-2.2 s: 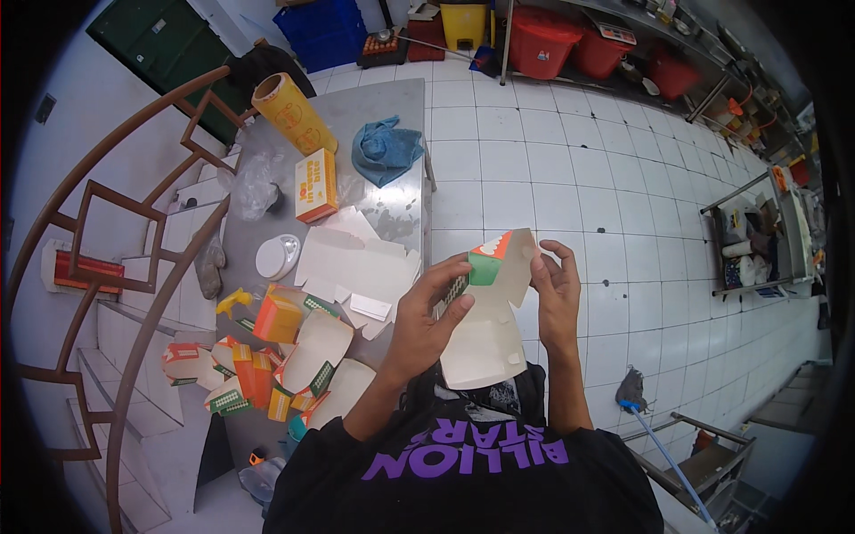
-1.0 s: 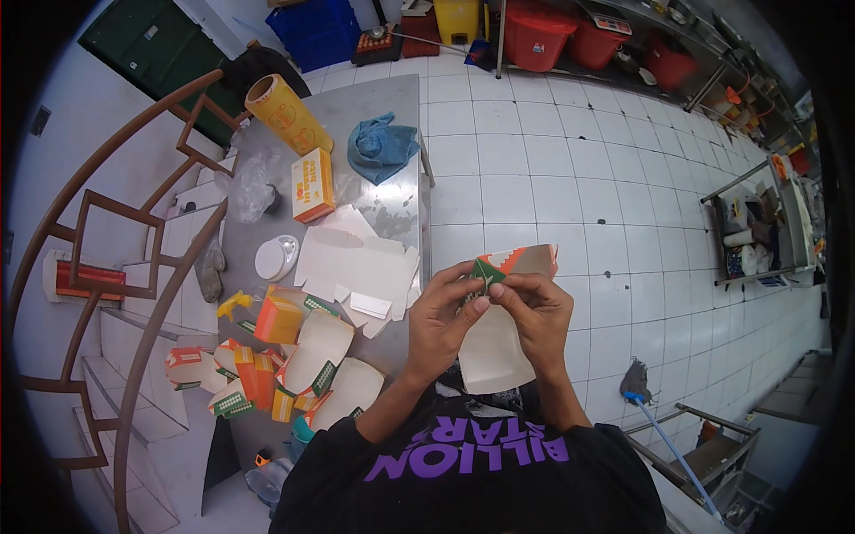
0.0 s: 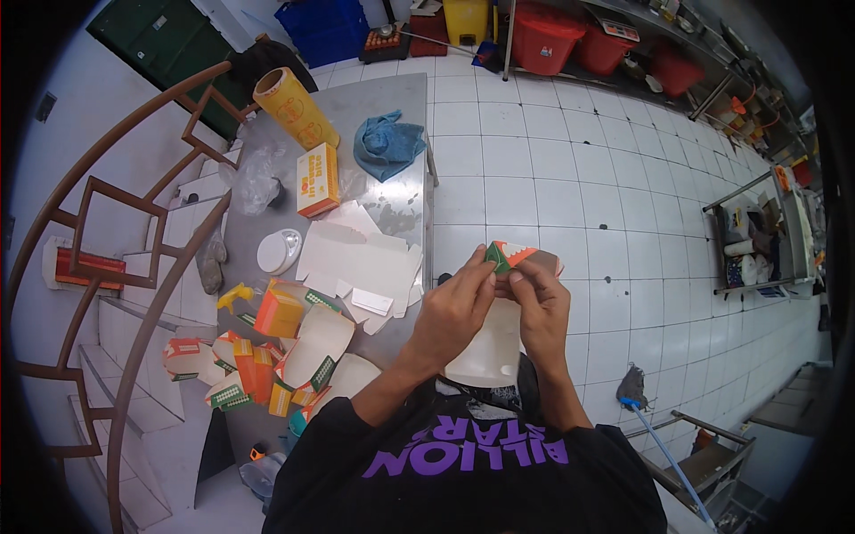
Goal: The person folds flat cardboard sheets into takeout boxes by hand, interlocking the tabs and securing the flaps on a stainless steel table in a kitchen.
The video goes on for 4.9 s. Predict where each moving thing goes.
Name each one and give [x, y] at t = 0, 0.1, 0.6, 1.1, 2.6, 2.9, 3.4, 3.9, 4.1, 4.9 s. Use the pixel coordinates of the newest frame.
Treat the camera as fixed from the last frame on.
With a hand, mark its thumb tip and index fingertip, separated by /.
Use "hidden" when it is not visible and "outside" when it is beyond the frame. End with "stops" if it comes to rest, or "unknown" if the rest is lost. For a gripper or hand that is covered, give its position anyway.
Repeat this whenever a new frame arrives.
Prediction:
folded orange, green and white takeout box: [500, 304] [499, 301] [505, 294] [499, 285] [257, 351] stops
takeout box cardboard blank, white with printed outside: [358, 263] [358, 263] [358, 263] [358, 263] [349, 263] [344, 267] [313, 244] [441, 240] [510, 257] [528, 269]
left hand: [490, 282]/[487, 266] [489, 281]/[485, 266] [487, 281]/[483, 268] [486, 279]/[479, 265] [250, 381]/[231, 396] [313, 342]/[300, 340] [305, 308]/[301, 299] [392, 263]/[386, 235] [442, 267]/[444, 232] [462, 241]/[466, 225]
right hand: [510, 275]/[505, 260] [507, 273]/[501, 260] [503, 273]/[493, 263] [499, 284]/[498, 262] [395, 254]/[398, 232] [388, 245]/[390, 235] [391, 229]/[391, 226] [528, 234]/[530, 184] [555, 221]/[566, 185] [545, 244]/[542, 232]

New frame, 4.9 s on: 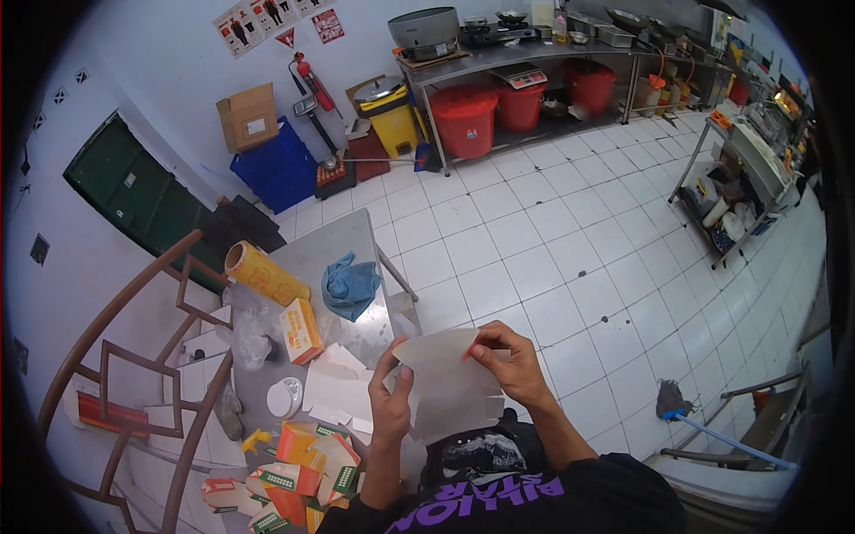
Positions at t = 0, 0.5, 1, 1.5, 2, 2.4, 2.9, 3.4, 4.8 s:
takeout box cardboard blank, white with printed outside: [448, 379] [481, 379] [458, 389] [437, 367] [433, 377] [421, 375] [403, 368] [455, 391] [455, 377]
left hand: [405, 366]/[409, 351] [449, 369]/[457, 350] [393, 369]/[416, 358] [383, 364]/[373, 347] [435, 361]/[425, 340] [435, 370]/[420, 352] [439, 374]/[419, 361] [425, 406]/[394, 384] [458, 402]/[452, 379]
right hand: [474, 347]/[470, 337] [527, 329]/[507, 325] [503, 346]/[492, 344] [491, 341]/[484, 339] [468, 360]/[460, 353] [454, 367]/[445, 358] [444, 375]/[441, 364] [507, 336]/[510, 333] [464, 385]/[460, 363]

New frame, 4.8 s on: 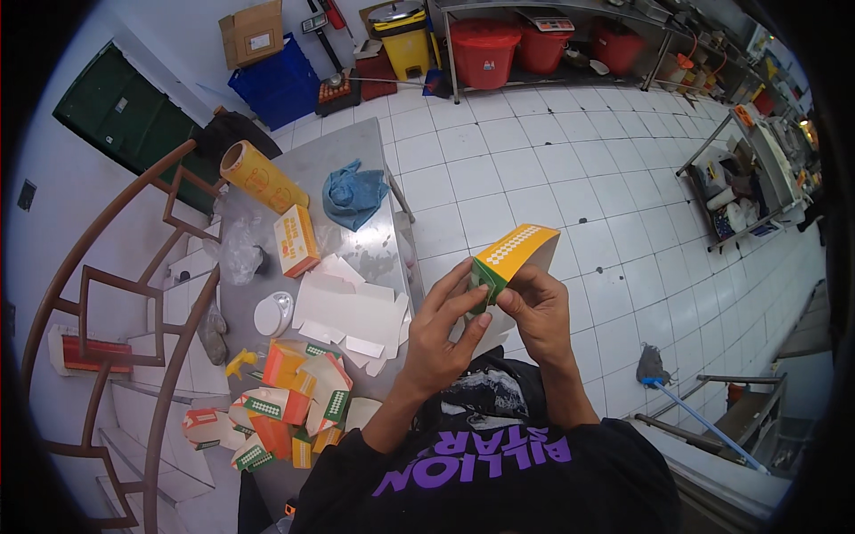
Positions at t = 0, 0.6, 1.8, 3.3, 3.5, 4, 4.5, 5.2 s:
takeout box cardboard blank, white with printed outside: [508, 278] [498, 269] [464, 267] [539, 280] [526, 287] [511, 289] [527, 297] [533, 300]
left hand: [487, 316]/[484, 288] [471, 302]/[460, 270] [420, 288]/[398, 260] [496, 366]/[490, 307] [509, 365]/[498, 306] [482, 340]/[466, 296] [472, 323]/[473, 304] [473, 315]/[471, 301]
right hand: [499, 296]/[494, 271] [495, 287]/[491, 261] [473, 341]/[518, 253] [500, 299]/[510, 283] [526, 278]/[532, 263] [504, 289]/[498, 287] [495, 303]/[493, 293] [493, 314]/[499, 294]

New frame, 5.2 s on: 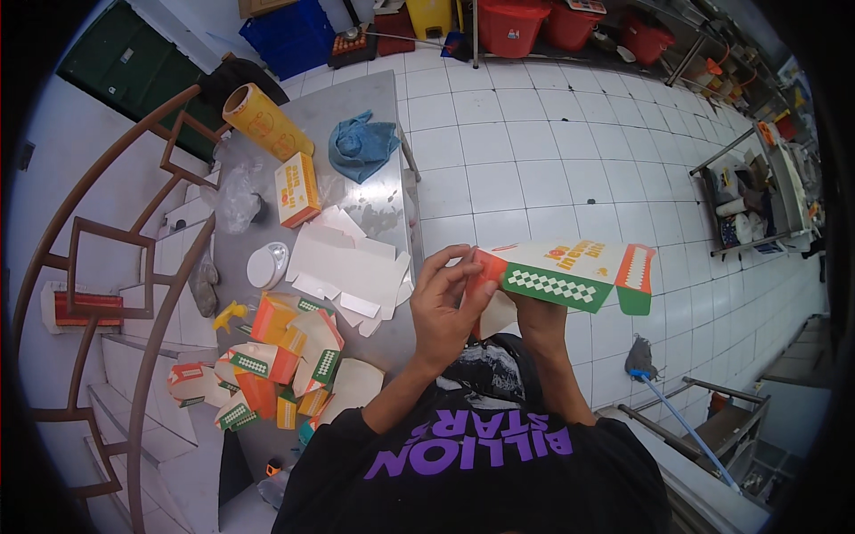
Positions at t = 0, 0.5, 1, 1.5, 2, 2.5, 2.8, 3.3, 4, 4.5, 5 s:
takeout box cardboard blank, white with printed outside: [548, 275] [557, 276] [488, 267] [481, 253] [481, 265] [444, 258] [439, 274] [410, 284] [496, 268] [479, 292] [488, 306]
left hand: [484, 283]/[482, 268] [486, 291]/[489, 274] [444, 268]/[433, 243] [437, 267]/[431, 245] [495, 306]/[475, 308] [465, 259]/[469, 252] [482, 277]/[477, 265] [463, 299]/[455, 277] [474, 294]/[466, 267] [436, 304]/[415, 222] [430, 291]/[440, 247]
right hand: [503, 284]/[512, 264] [510, 286]/[511, 268] [524, 268]/[531, 252] [531, 253]/[527, 252] [537, 254]/[541, 246] [509, 281]/[512, 269] [509, 273]/[512, 265] [493, 284]/[491, 273] [521, 263]/[526, 242] [504, 311]/[497, 287] [533, 265]/[541, 221]

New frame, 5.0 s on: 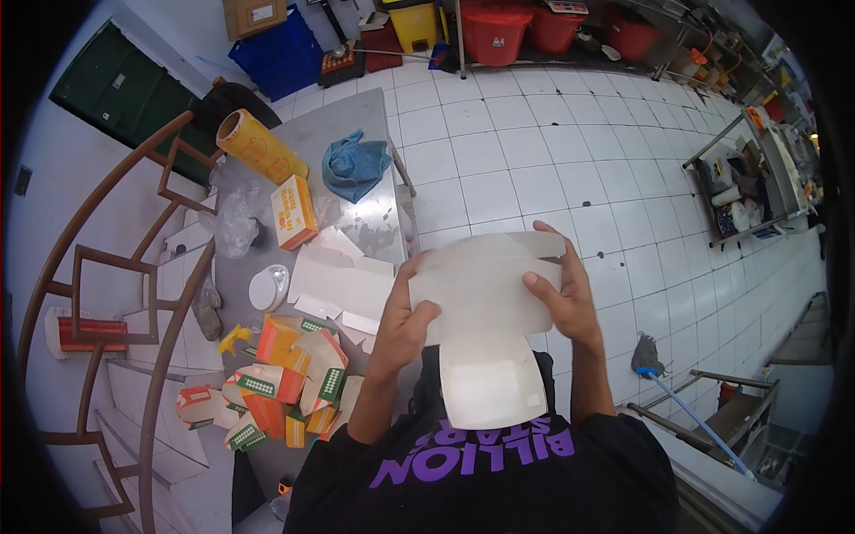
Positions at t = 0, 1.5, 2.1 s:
takeout box cardboard blank, white with printed outside: [486, 318] [456, 308] [450, 292]
left hand: [429, 306]/[436, 263] [423, 264]/[396, 236] [465, 278]/[462, 261]
right hand: [528, 276]/[534, 232] [510, 286]/[505, 278] [500, 287]/[494, 280]

